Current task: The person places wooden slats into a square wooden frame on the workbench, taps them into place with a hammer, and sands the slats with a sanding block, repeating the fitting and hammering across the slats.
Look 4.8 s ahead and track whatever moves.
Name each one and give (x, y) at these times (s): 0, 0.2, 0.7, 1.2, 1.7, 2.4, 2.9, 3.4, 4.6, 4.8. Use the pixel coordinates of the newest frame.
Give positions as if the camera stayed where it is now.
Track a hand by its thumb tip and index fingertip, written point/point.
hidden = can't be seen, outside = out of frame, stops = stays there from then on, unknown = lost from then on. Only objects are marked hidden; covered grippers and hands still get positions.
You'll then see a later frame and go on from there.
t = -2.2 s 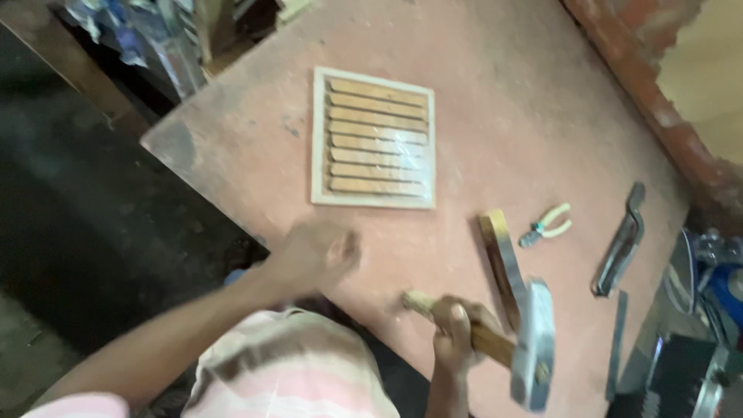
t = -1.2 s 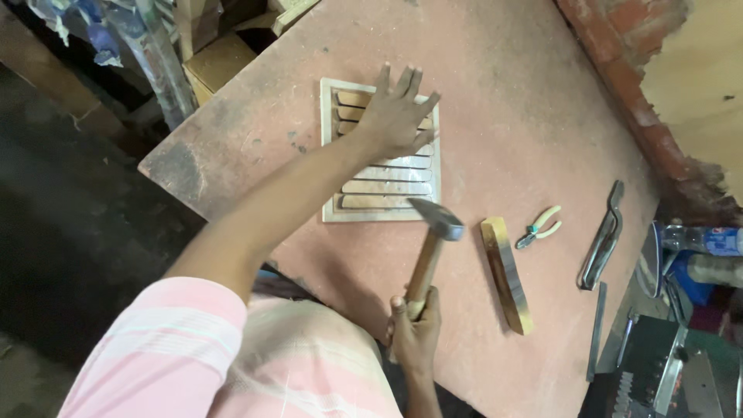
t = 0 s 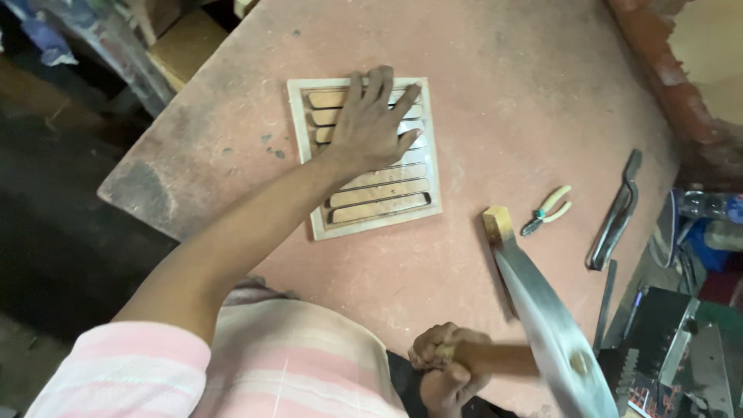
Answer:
steel hammer with wooden handle: (505, 360) (388, 276) (443, 311) (478, 332) (435, 250) (449, 274) (465, 267) (443, 261) (376, 251) (374, 248)
left hand: (418, 134)/(412, 85) (418, 130)/(411, 86) (414, 123)/(400, 84) (409, 106)/(396, 67) (406, 103)/(397, 69) (403, 100)/(392, 72) (399, 87)/(391, 67) (394, 76)/(389, 63) (385, 60)/(383, 48) (385, 60)/(383, 48)
right hand: (444, 361)/(430, 338) (391, 314)/(392, 323) (411, 332)/(406, 324) (436, 321)/(429, 314) (424, 278)/(420, 286) (433, 294)/(425, 300) (439, 282)/(433, 279) (418, 269)/(419, 269) (368, 274)/(376, 278) (368, 271)/(376, 276)

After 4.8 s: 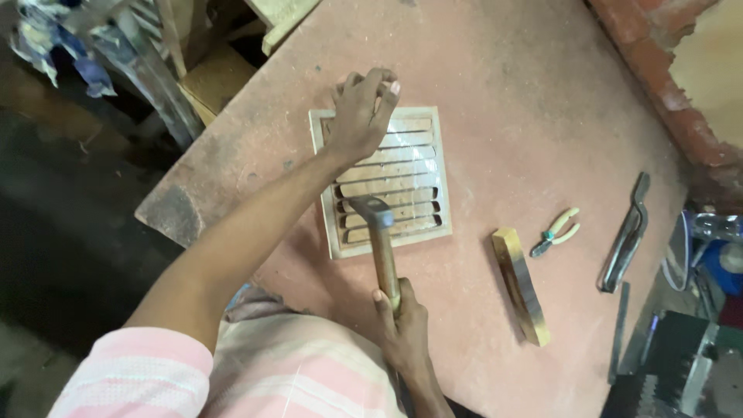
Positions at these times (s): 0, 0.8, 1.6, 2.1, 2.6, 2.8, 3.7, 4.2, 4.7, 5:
steel hammer with wooden handle: (385, 267) (453, 254) (448, 243) (413, 249) (420, 267) (426, 247) (502, 264) (450, 224) (451, 225) (488, 295)
left hand: (397, 90)/(395, 79) (397, 91)/(394, 80) (404, 85)/(402, 75) (330, 255)/(334, 226) (332, 274)/(331, 256) (334, 262)/(337, 236) (329, 253)/(330, 230) (331, 248)/(334, 228) (336, 246)/(337, 226) (340, 251)/(340, 232)
right hand: (379, 291)/(387, 295) (442, 281)/(438, 288) (439, 267)/(435, 277) (405, 282)/(402, 291) (403, 281)/(402, 285) (419, 279)/(416, 280) (467, 258)/(451, 268) (445, 249)/(439, 257) (440, 250)/(437, 255) (430, 290)/(432, 274)

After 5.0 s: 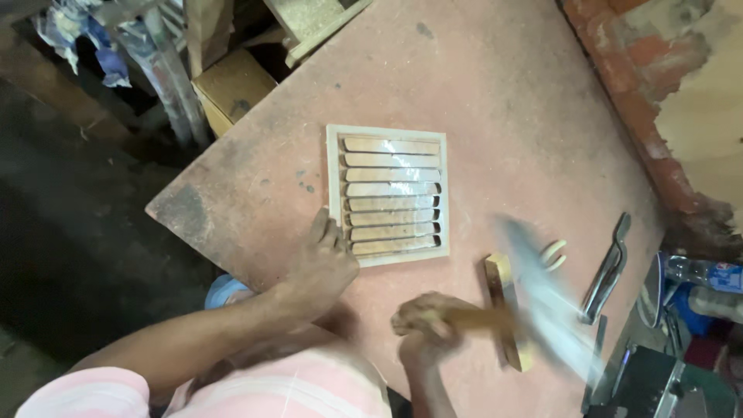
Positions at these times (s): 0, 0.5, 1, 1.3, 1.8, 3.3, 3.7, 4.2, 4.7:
steel hammer with wooden handle: (482, 319) (390, 251) (454, 252) (444, 250) (453, 249) (496, 355) (497, 349) (496, 345) (505, 343)
left hand: (339, 263)/(340, 244) (339, 264)/(340, 249) (333, 263)/(337, 241) (329, 260)/(334, 239) (326, 263)/(331, 241) (324, 262)/(330, 240) (322, 264)/(330, 239) (359, 274)/(365, 211) (369, 280)/(367, 217)
right hand: (427, 310)/(428, 293) (393, 284)/(391, 287) (443, 272)/(436, 280) (440, 272)/(433, 282) (439, 270)/(436, 276) (458, 305)/(455, 322) (459, 303)/(455, 318) (458, 298)/(456, 315) (464, 299)/(462, 314)

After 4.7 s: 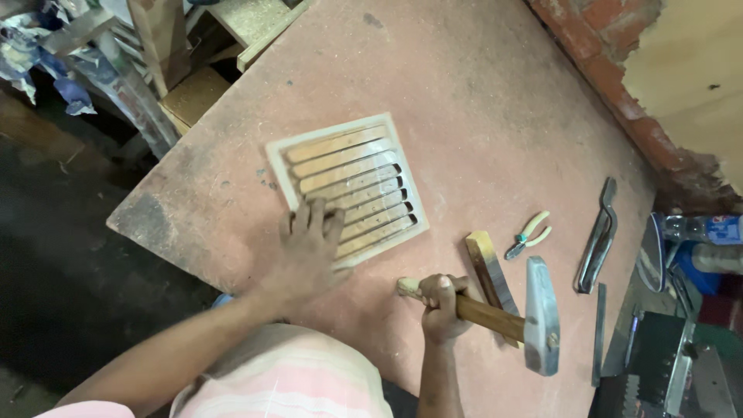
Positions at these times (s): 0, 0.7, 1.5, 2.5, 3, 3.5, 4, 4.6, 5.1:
steel hammer with wooden handle: (492, 318) (512, 315) (514, 316) (427, 285) (466, 297) (439, 292) (422, 305) (418, 312) (405, 287)
square slotted wooden frame: (348, 193) (348, 218) (305, 251) (331, 234) (332, 239) (336, 243) (343, 244) stops
thin wooden slat with rounded ends: (351, 185) (349, 212) (305, 243) (335, 224) (336, 227) (340, 231) (346, 233) stops
thin wooden slat with rounded ends: (346, 171) (338, 202) (303, 229) (336, 207) (335, 211) (339, 214) (344, 218) stops
left hand: (350, 273)/(340, 210) (375, 303)/(362, 246) (274, 346)/(288, 279) (286, 241)/(296, 231) (289, 250)/(297, 243) (294, 259)/(301, 250) (307, 265)/(293, 220) (312, 260)/(306, 225) (308, 260)/(312, 242)
right hand: (446, 280)/(447, 296) (464, 292)/(470, 304) (463, 293)/(470, 303) (419, 313)/(414, 305) (444, 324)/(439, 318) (424, 328)/(419, 325) (407, 345)/(406, 332) (395, 331)/(395, 325) (397, 313)/(397, 322)

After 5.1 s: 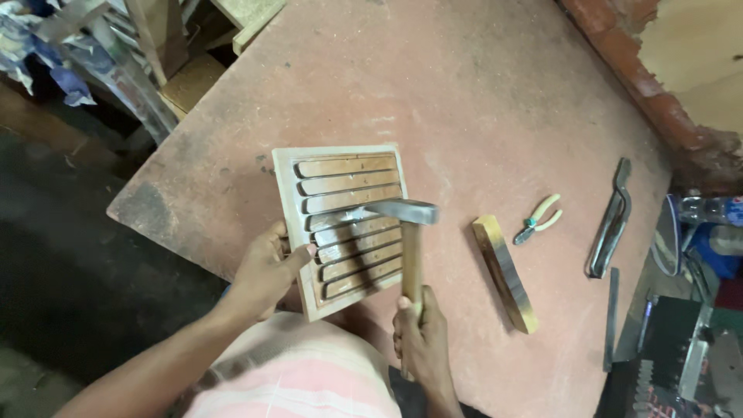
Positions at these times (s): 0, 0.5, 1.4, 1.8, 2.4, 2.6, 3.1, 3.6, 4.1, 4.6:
steel hammer with wooden handle: (411, 273) (425, 263) (461, 284) (460, 316) (459, 314) (459, 314) (476, 292) (425, 269) (411, 264) (415, 273)
square slotted wooden frame: (347, 226) (351, 224) (359, 207) (364, 157) (301, 200) (309, 228) (340, 235) (341, 237) (343, 233) (350, 235)
thin wooden slat with rounded ends: (351, 215) (362, 210) (367, 196) (409, 191) (454, 186) stops
thin wooden slat with rounded ends: (352, 199) (359, 194) (364, 179) (357, 127) (305, 170) (313, 198) (347, 207) (346, 211) (347, 208) (353, 209)
left hand: (312, 247)/(316, 228) (322, 242)/(322, 209) (326, 222)/(323, 176) (303, 154)/(310, 142) (256, 225)/(259, 179) (265, 251)/(265, 209) (302, 236)/(306, 216) (304, 256)/(304, 224) (310, 254)/(307, 208) (314, 255)/(308, 204)
right hand: (404, 299)/(403, 308) (419, 283)/(416, 291) (442, 307)/(453, 302) (410, 292)/(423, 267) (451, 224)/(471, 203) (430, 296)/(460, 287) (449, 326)/(443, 319) (416, 298)/(411, 303) (406, 302)/(400, 307) (403, 313)/(397, 315)

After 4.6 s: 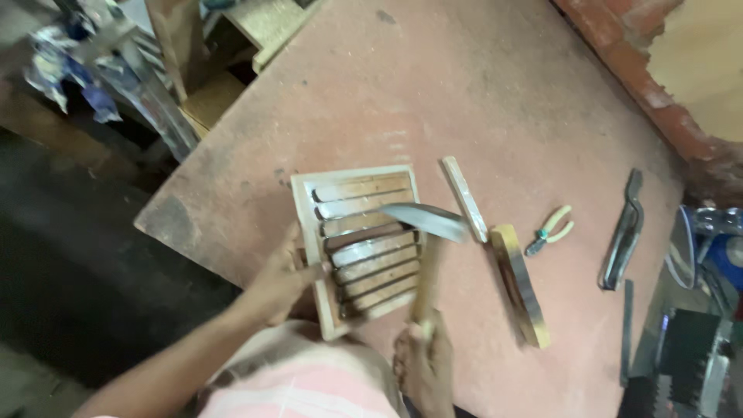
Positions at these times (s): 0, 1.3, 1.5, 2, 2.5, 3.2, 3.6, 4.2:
steel hammer with wooden handle: (427, 284) (444, 279) (449, 279) (404, 277) (416, 287) (407, 269) (477, 301) (476, 335)
square slotted wooden frame: (362, 246) (373, 241) (370, 239) (375, 236) (376, 240) (381, 238) (381, 232) (372, 218)
thin wooden slat with rounded ends: (366, 221) (378, 213) (374, 213) (375, 212) (376, 214) (382, 212) (385, 207) (367, 188)
left hand: (327, 265)/(322, 216) (340, 256)/(332, 200) (339, 256)/(329, 200) (341, 255)/(330, 200) (344, 256)/(334, 203) (352, 258)/(349, 207) (351, 255)/(343, 193) (298, 233)/(312, 186)
right hand: (415, 324)/(409, 327) (426, 316)/(419, 323) (432, 307)/(424, 315) (399, 320)/(393, 320) (403, 322)/(398, 328) (407, 313)/(404, 318) (459, 331)/(471, 327) (400, 248)/(406, 233)

